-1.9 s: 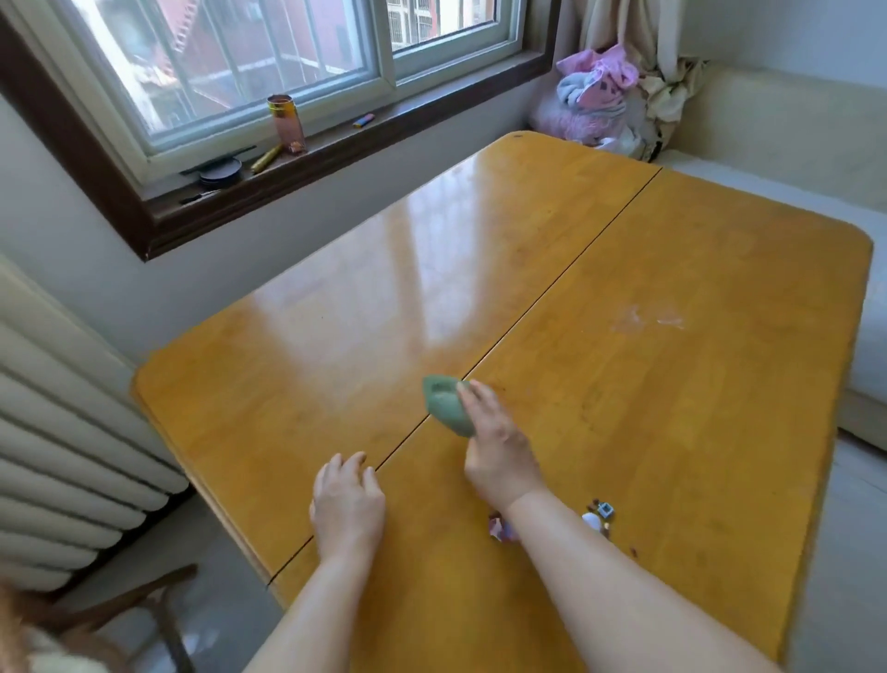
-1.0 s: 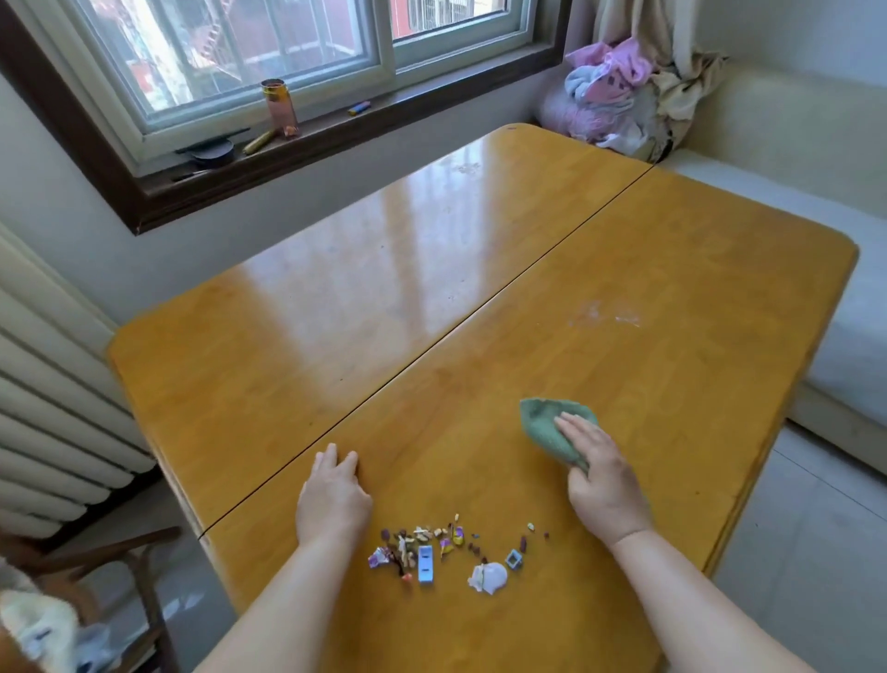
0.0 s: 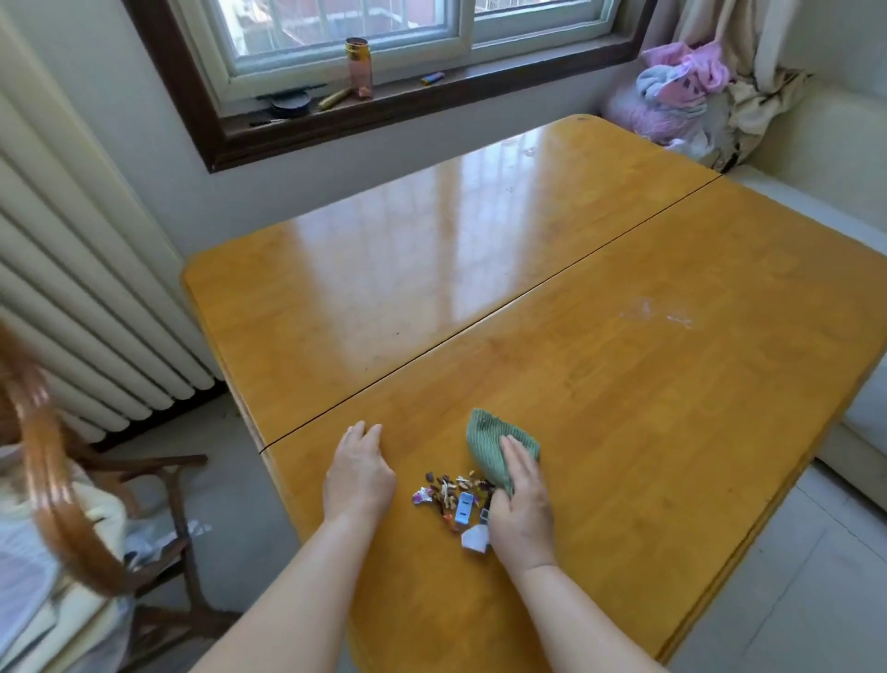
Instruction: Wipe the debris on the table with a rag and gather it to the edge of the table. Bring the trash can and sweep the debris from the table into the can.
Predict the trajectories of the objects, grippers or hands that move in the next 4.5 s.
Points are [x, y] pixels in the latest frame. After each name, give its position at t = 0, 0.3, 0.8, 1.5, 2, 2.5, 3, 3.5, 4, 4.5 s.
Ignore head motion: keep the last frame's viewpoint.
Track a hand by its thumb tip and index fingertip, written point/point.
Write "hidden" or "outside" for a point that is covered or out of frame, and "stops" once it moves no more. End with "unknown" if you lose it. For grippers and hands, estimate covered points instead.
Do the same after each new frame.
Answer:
green rag: [498, 445] [550, 375] [407, 463] [503, 478] [606, 472] outside [430, 433] [478, 435] stops
pile of small debris scraps: [459, 505] [461, 505] [456, 514] [474, 558] [474, 558] [484, 575] stops
left hand: [370, 445]/[372, 418] [357, 468]/[352, 440] [357, 544]/[346, 510] [384, 604]/[367, 563] [403, 659]/[378, 610] outside outside outside outside outside
right hand: [507, 490]/[502, 433] [551, 405]/[555, 366] [452, 462]/[402, 465] [540, 518]/[504, 488] [639, 531]/[618, 480] outside [484, 454]/[439, 435] [469, 536]/[431, 495] outside outside

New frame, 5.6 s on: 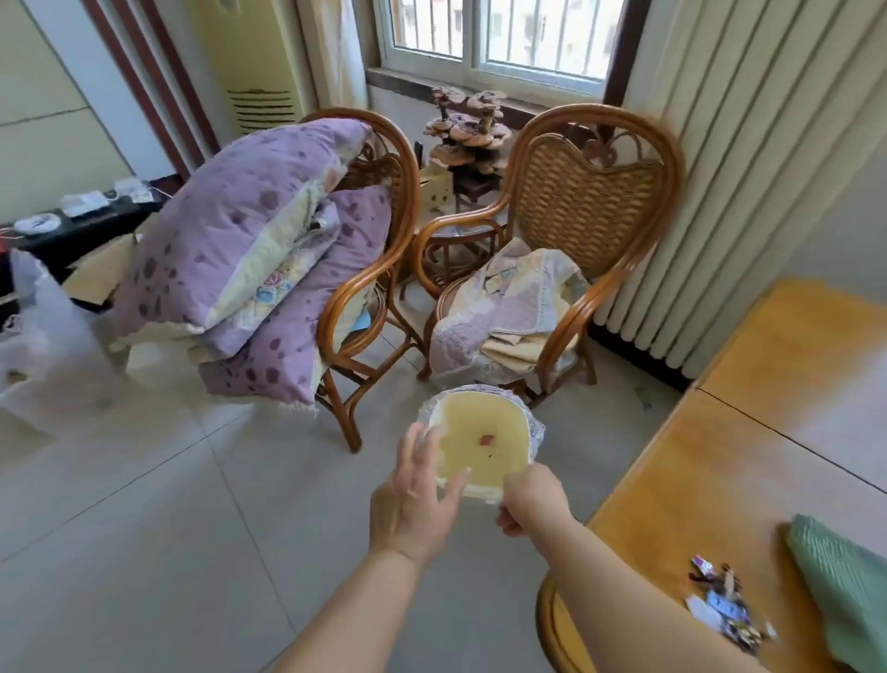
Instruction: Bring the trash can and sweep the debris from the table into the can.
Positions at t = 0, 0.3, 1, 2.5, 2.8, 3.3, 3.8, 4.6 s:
green rag: [845, 590] [845, 590] [867, 602] [717, 579] [643, 515] [703, 544] [631, 482] [645, 478]
small cream trash can with plastic liner: [480, 441] [551, 421] [586, 491] [571, 497] [570, 495] [566, 487] [573, 469] [560, 467]
pile of small debris scraps: [726, 606] [726, 606] [726, 606] [618, 532] [582, 499] [557, 451] stops
left hand: [462, 470]/[438, 429] [493, 418]/[488, 424] [545, 462]/[559, 467] [547, 465]/[566, 470] [543, 464]/[562, 471] [538, 458]/[554, 467] [543, 442]/[557, 450] [527, 443]/[541, 453]
right hand: [521, 494]/[502, 500] [576, 471]/[558, 472] [817, 610]/[875, 585] [686, 597]/[726, 571] [613, 528]/[654, 507] [676, 559]/[716, 544] [608, 503]/[630, 485] [625, 505]/[654, 483]

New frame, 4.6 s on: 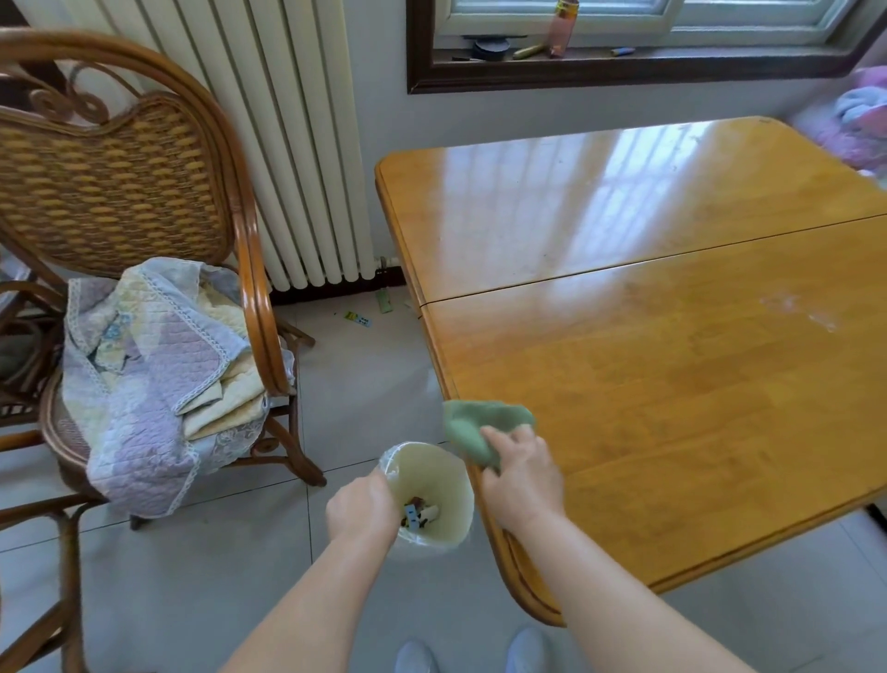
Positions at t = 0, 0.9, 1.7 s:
green rag: [484, 427] [587, 420] hidden
small cream trash can with plastic liner: [424, 497] [423, 565] outside
left hand: [366, 503]/[380, 488] [390, 642]/[387, 620] outside
right hand: [490, 461]/[484, 418] [449, 496]/[425, 500] outside

